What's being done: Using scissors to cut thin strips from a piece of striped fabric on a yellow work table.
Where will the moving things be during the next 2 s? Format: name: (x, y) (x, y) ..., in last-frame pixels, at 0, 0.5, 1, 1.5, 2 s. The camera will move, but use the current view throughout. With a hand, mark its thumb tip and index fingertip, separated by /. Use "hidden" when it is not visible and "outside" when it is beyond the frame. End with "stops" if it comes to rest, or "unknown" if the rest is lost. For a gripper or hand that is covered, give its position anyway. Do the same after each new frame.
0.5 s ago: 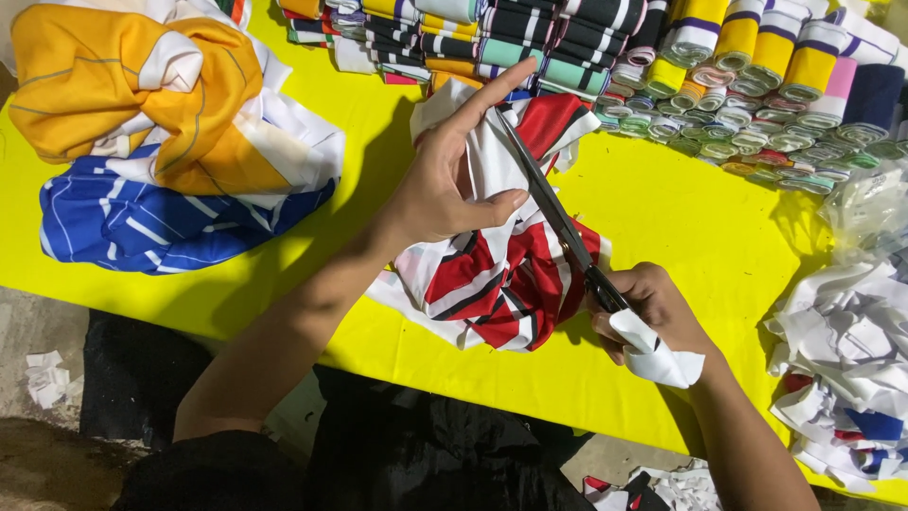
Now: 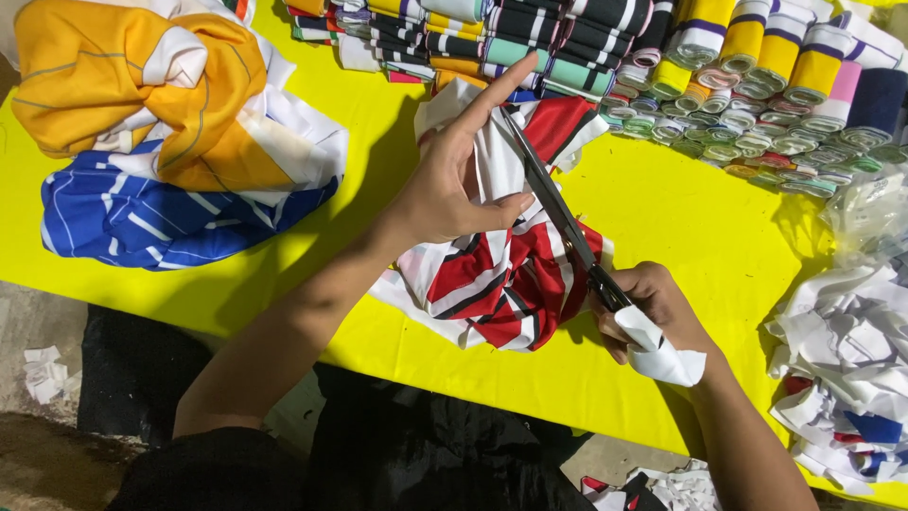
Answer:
large black-handled scissors: (575, 243) (576, 243) (578, 242) (578, 240) (631, 206)
left hand: (529, 197)/(526, 63) (529, 197)/(524, 62) (532, 203)/(520, 54) (534, 197)/(522, 51) (540, 187)/(531, 115)
right hand: (594, 320)/(594, 331) (585, 313)/(598, 334) (604, 323)/(607, 336) (597, 317)/(597, 330) (622, 262)/(614, 283)

